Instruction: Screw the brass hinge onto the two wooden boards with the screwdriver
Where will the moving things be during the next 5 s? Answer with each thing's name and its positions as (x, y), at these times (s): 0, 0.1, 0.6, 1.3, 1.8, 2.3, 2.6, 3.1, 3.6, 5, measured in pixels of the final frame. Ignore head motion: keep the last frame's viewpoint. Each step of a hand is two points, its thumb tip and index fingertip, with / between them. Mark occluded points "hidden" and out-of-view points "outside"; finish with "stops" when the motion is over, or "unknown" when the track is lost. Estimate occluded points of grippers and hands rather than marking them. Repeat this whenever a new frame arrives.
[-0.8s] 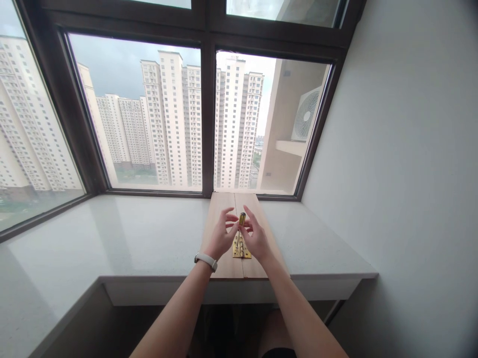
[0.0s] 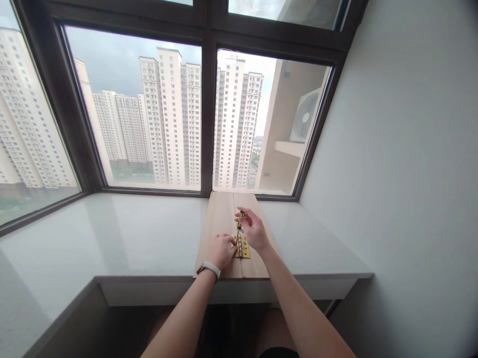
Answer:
right hand: (240, 216)/(238, 209) (238, 217)/(237, 211) (238, 217)/(234, 212) (237, 215)/(236, 214) (241, 214)/(238, 213) (240, 215)/(237, 214) (237, 216)/(238, 218) (240, 214)/(238, 216) (241, 213)/(236, 216) (233, 218)/(235, 220)

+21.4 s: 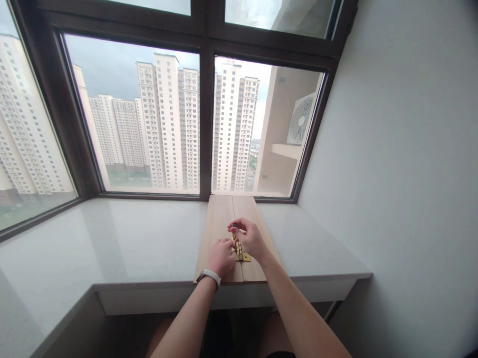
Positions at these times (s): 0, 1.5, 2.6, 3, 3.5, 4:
yellow and black screwdriver: (235, 235) (234, 234) (235, 234) (236, 232) (257, 217) (257, 227)
right hand: (230, 227)/(231, 227) (228, 228)/(233, 228) (232, 226)/(232, 227) (232, 229)/(231, 227) (257, 211)/(260, 211) (259, 222)/(260, 224)

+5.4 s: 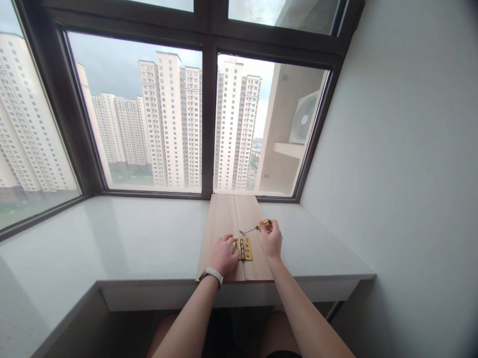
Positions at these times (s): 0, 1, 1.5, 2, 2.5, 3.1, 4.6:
yellow and black screwdriver: (260, 227) (255, 223) (253, 222) (255, 225) (253, 227) (252, 229) (249, 224)
right hand: (262, 221)/(263, 222) (258, 218)/(259, 220) (255, 217)/(256, 218) (257, 219)/(258, 221) (254, 221)/(255, 223) (252, 223)/(253, 224) (251, 218)/(253, 220)

